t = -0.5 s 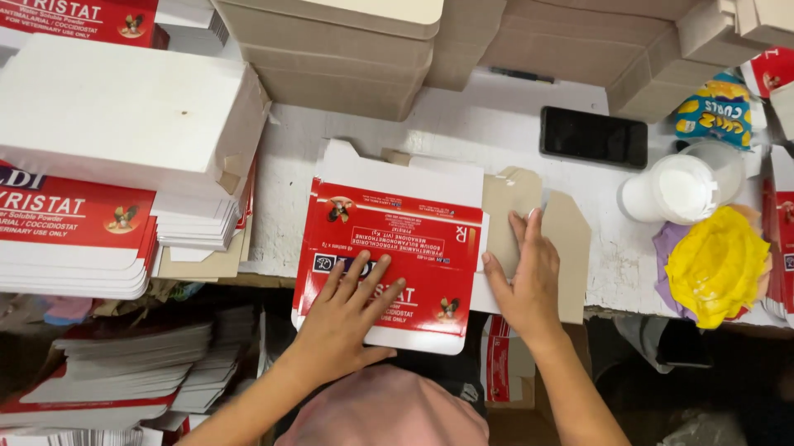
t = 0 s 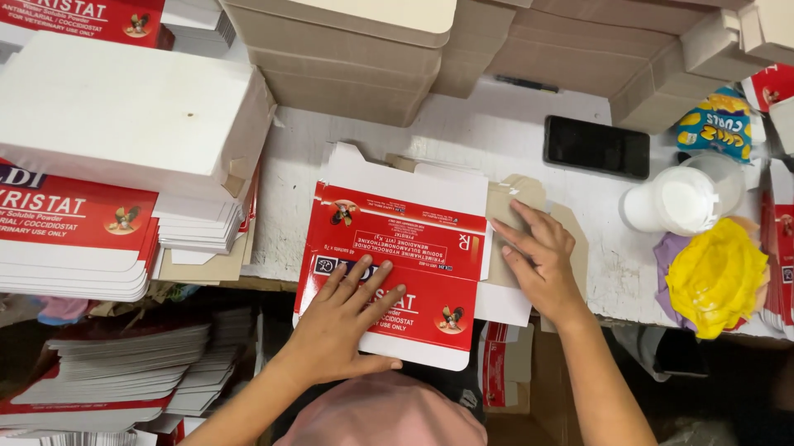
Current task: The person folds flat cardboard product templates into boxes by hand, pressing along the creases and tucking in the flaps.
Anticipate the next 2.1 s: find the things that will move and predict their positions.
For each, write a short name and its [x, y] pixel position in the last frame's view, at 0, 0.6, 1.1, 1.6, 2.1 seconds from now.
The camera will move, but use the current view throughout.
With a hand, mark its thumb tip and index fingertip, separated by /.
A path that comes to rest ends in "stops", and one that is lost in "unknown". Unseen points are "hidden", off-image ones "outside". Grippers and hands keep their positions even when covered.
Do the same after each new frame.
left hand: [400, 367]/[400, 287] [399, 364]/[397, 284] [399, 361]/[397, 284] [387, 319]/[388, 266] [375, 284]/[355, 224]
right hand: [503, 254]/[494, 227] [508, 255]/[493, 233] [506, 278]/[484, 260] [622, 283]/[630, 234] [494, 257]/[519, 212]

